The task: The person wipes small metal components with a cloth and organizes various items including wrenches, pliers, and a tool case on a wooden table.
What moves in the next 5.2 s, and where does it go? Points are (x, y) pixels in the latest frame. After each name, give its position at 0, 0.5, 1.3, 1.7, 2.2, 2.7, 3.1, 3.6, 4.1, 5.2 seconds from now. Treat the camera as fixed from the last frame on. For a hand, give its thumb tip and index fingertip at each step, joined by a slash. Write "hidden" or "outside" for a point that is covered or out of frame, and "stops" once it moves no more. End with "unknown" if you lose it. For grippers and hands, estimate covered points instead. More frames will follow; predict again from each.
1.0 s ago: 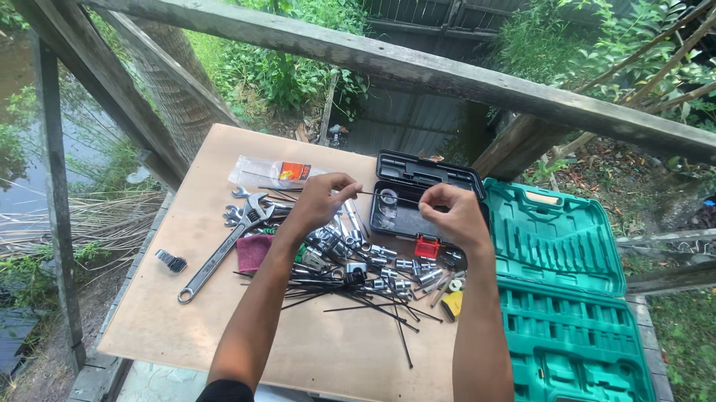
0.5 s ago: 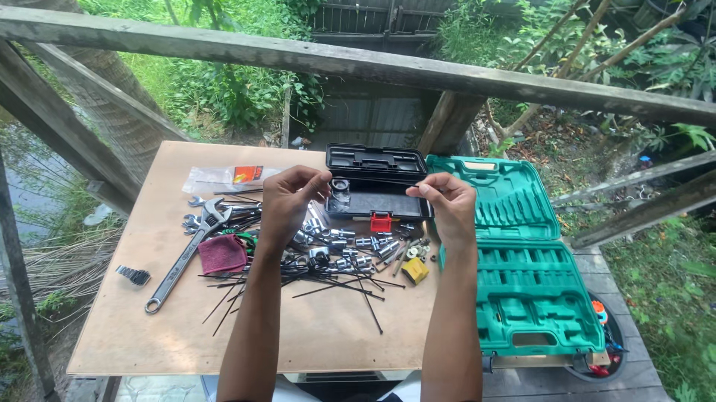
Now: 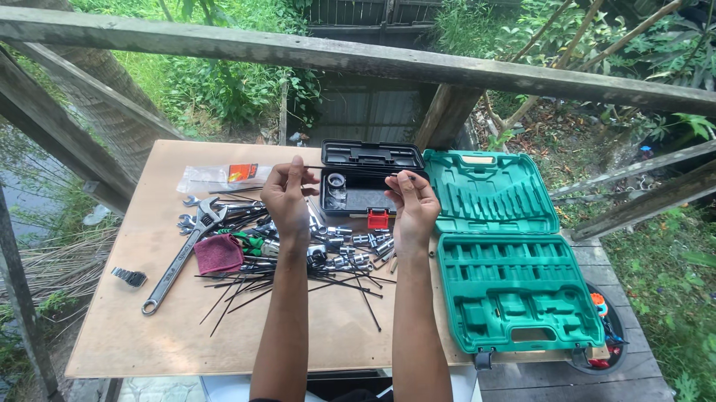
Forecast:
black cable tie: (352, 170) (335, 170) (298, 187) (317, 185) (332, 184) (333, 186) (335, 188) (336, 195) (333, 183) (328, 188)
left hand: (294, 158)/(306, 170) (324, 172)/(327, 174) (318, 181)/(324, 183) (298, 182)/(305, 188) (291, 183)/(300, 186) (282, 188)/(301, 184) (293, 188)/(306, 177) (336, 193)/(339, 186) (314, 182)/(307, 176) (319, 187)/(318, 184)
right hand: (404, 177)/(403, 173) (385, 176)/(385, 171) (361, 187)/(359, 185) (376, 185)/(373, 184) (389, 183)/(384, 181) (393, 184)/(383, 176) (397, 183)/(390, 165) (349, 191)/(344, 179) (380, 185)/(373, 183) (374, 189)/(365, 185)

